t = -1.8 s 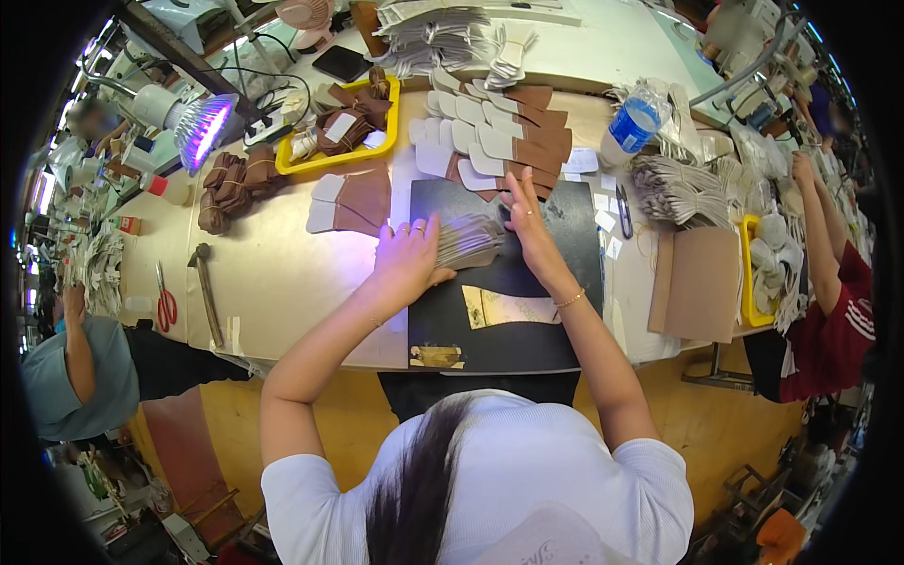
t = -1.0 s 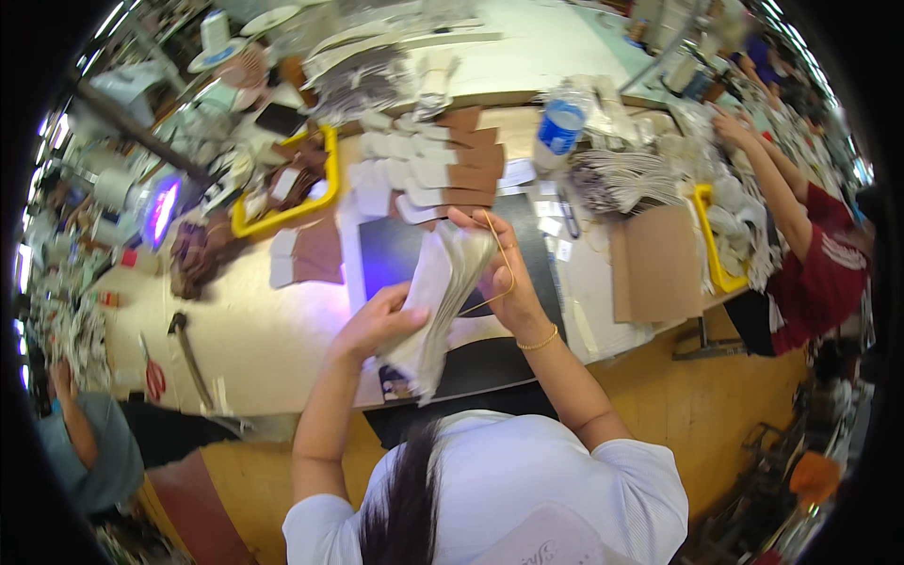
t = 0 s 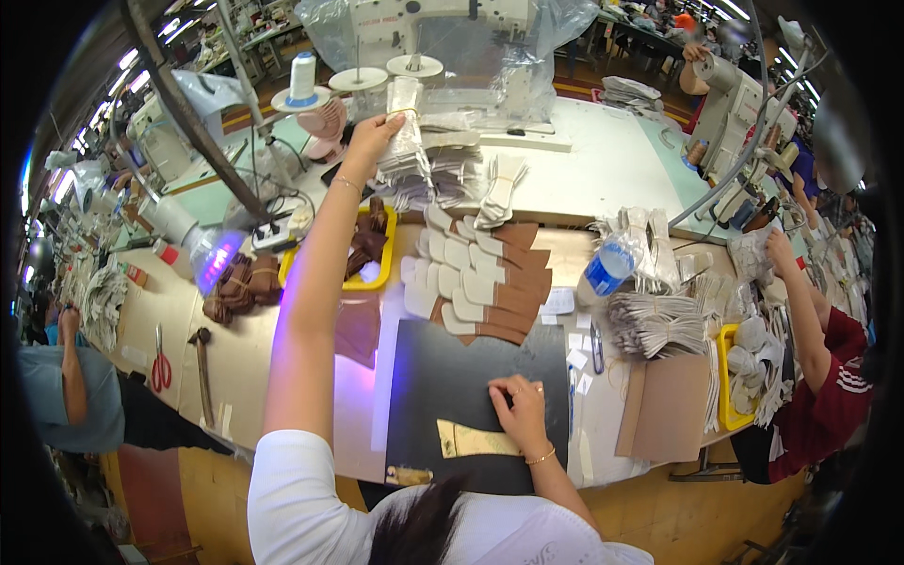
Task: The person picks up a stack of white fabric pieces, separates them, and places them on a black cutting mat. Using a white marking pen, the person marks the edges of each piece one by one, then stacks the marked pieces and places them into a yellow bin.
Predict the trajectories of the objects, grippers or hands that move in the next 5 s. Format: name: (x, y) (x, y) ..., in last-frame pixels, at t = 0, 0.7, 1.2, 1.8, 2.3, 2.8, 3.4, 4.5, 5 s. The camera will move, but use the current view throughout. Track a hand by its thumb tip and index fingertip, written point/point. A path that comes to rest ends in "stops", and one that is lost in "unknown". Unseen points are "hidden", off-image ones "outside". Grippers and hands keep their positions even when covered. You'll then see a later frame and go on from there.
stack of shiny white fabric pieces: (500, 191) (503, 181) (509, 161) (452, 374) (436, 400) (385, 387) (354, 361) (436, 413) (426, 421)
yellow rubber band: (496, 206) hidden hidden (456, 379) (446, 388) (424, 419) (430, 413) hidden hidden
left hand: (402, 116)/(407, 122) (513, 208)/(507, 189) (493, 174)/(488, 152) (410, 327)/(445, 326) (430, 383)/(456, 387) (354, 356)/(392, 356) (350, 352)/(360, 326) (457, 427)/(453, 392) (422, 421)/(451, 410)
right hand: (492, 390)/(492, 389) (490, 394)/(491, 391) (491, 390)/(492, 386) (461, 404)/(469, 363) (463, 420)/(456, 407) (456, 447)/(452, 444) (448, 450)/(449, 446) (449, 415)/(462, 388) (469, 405)/(469, 393)

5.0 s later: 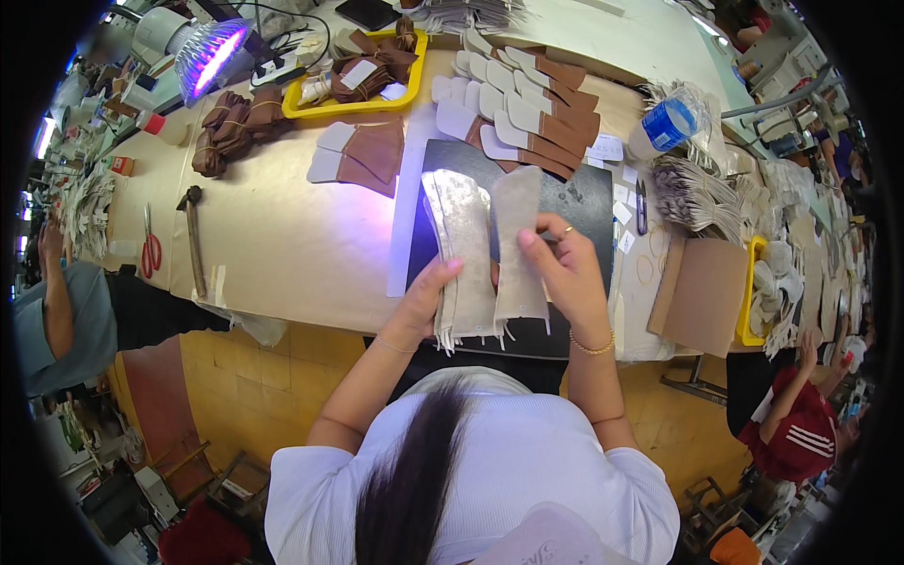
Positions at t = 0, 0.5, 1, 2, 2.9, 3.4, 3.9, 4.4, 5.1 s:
stack of shiny white fabric pieces: (462, 254) (452, 265) (456, 270) (390, 278) (431, 288) (435, 289) (436, 287) (438, 287) (455, 294)
left hand: (457, 254)/(486, 248) (442, 275)/(461, 243) (463, 284)/(472, 251) (380, 277)/(410, 271) (433, 316)/(453, 281) (429, 318)/(456, 281) (429, 306)/(457, 280) (427, 300)/(450, 271) (427, 307)/(453, 273)
right hand: (516, 237)/(514, 225) (471, 273)/(487, 265) (474, 282)/(488, 236) (506, 217)/(503, 206) (455, 274)/(446, 229) (453, 285)/(465, 255) (464, 283)/(467, 264) (468, 320)/(462, 300) (473, 309)/(484, 269)

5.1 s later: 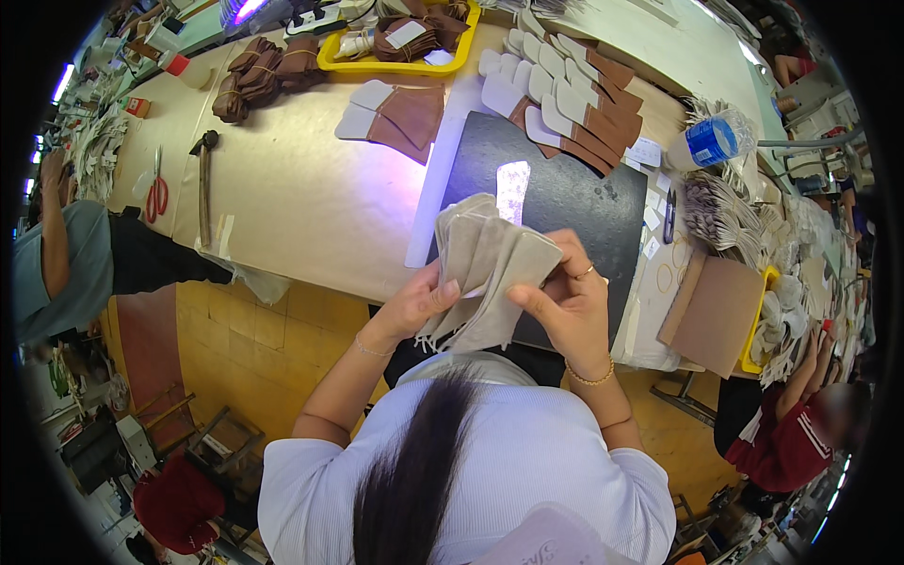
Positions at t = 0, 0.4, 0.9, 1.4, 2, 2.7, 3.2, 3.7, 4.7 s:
stack of shiny white fabric pieces: (483, 274) (481, 276) (490, 286) (491, 290) (450, 254) (456, 258) (445, 260) (449, 265) (488, 293)
smaller stack of white fabric pieces: hidden hidden hidden hidden (594, 263) (567, 240) stops
left hand: (452, 284)/(478, 252) (464, 305)/(488, 263) (483, 344)/(496, 268) (469, 342)/(493, 268) (453, 276)/(473, 255) (442, 258)/(475, 241) (455, 291)/(461, 264) (452, 277)/(466, 251) (490, 335)/(491, 269)
right hand: (504, 292)/(521, 253) (513, 285)/(530, 259) (510, 320)/(511, 290) (504, 330)/(523, 308) (610, 216)/(630, 190) (521, 299)/(544, 287) (492, 222)/(508, 193) (578, 310)/(588, 293) (510, 309)/(511, 262)

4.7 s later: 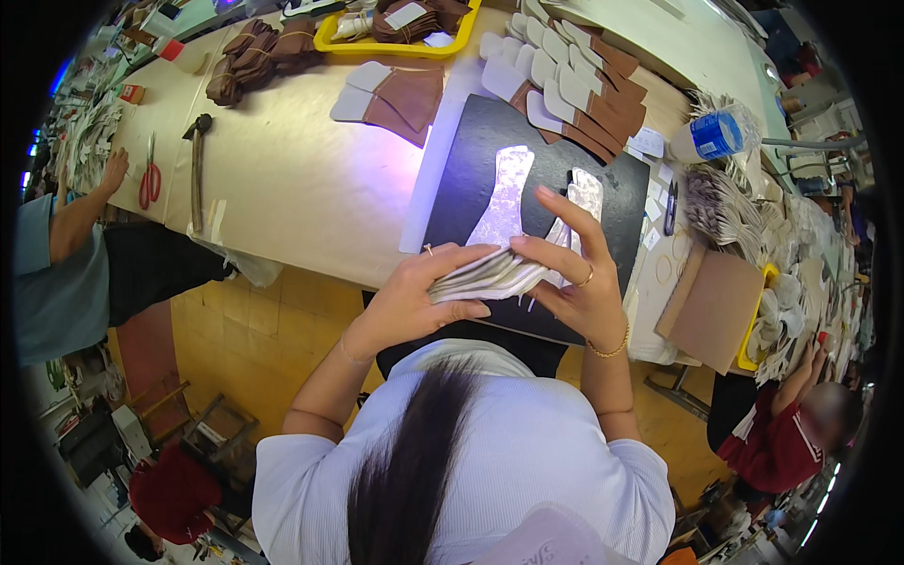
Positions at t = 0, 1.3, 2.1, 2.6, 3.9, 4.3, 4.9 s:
stack of shiny white fabric pieces: (484, 274) (422, 250) (506, 203) (498, 203) (551, 205) stops
smaller stack of white fabric pieces: (579, 215) (579, 215) (579, 215) (572, 236) (652, 244) (633, 300) (584, 274)
left hand: (487, 317)/(489, 249) (402, 232)/(438, 235) (488, 220)/(486, 196) (494, 195)/(464, 143) (492, 122)/(508, 107) (561, 301)/(592, 306) (590, 306)/(582, 285)
right hand: (507, 291)/(509, 242) (505, 166)/(520, 121) (633, 196)/(630, 178) (558, 203)/(585, 162) (673, 240)/(678, 209) (651, 274)/(651, 234) (633, 285)/(625, 189)

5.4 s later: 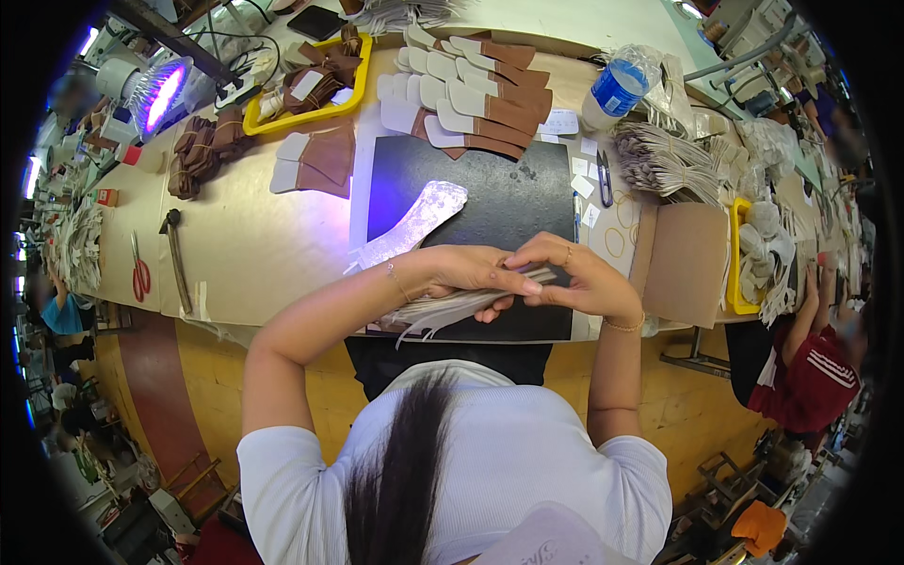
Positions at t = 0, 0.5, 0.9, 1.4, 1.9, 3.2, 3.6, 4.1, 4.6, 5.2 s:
stack of shiny white fabric pieces: (410, 227) (410, 227) (410, 227) (436, 231) (414, 228) (431, 252) stops
smaller stack of white fabric pieces: (473, 298) (512, 239) (507, 229) (455, 229) hidden hidden hidden hidden hidden hidden
yellow pattern template: (472, 287) (472, 287) (472, 287) (472, 287) (464, 284) (442, 250) (442, 249) (445, 247) stops
white marking pen: hidden hidden hidden hidden hidden (583, 239) (589, 235) (632, 231) (538, 247) (494, 275)
left hand: (534, 296)/(524, 295) (488, 253)/(491, 228) (485, 242)/(488, 218) (423, 241)/(418, 222) (428, 245)/(399, 212) (446, 272)/(441, 245) (442, 268)/(439, 249) (457, 264)/(456, 248) (459, 264)/(460, 248) (460, 262)/(463, 246)
right hand: (528, 308)/(509, 264) (545, 257)/(547, 211) (537, 245)/(535, 213) (496, 201)/(500, 172) (475, 264)/(489, 233) (577, 226)/(587, 213) (593, 243)/(599, 226) (631, 232)/(636, 210) (516, 234)/(508, 227) (478, 261)/(481, 259)

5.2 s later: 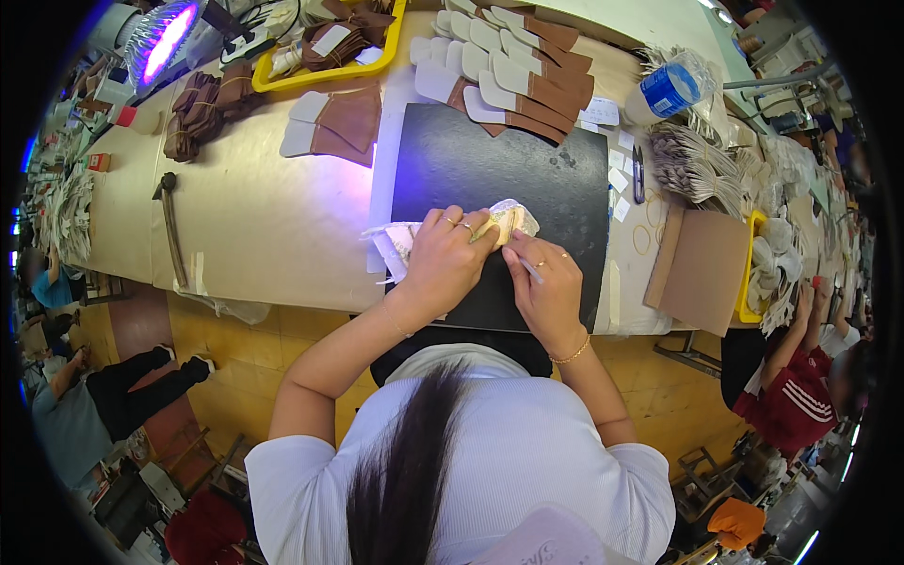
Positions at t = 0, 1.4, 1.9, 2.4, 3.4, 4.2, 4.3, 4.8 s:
yellow pattern template: (473, 230) (431, 161) (475, 223) (475, 224) (465, 209) (461, 229) stops
white marking pen: (527, 264) (558, 258) (564, 257) stops
left hand: (489, 246)/(494, 229) (441, 176)/(434, 159) (484, 244)/(482, 227) (484, 246)/(486, 231) (475, 224)/(470, 199) (466, 248)/(469, 233) stops
right hand: (512, 248)/(515, 246) (541, 242)/(535, 225) (550, 241)/(540, 225) (544, 238)/(535, 225) (537, 243)/(531, 239) (546, 241)/(540, 236) (544, 240)/(537, 236) (536, 238)/(530, 233)

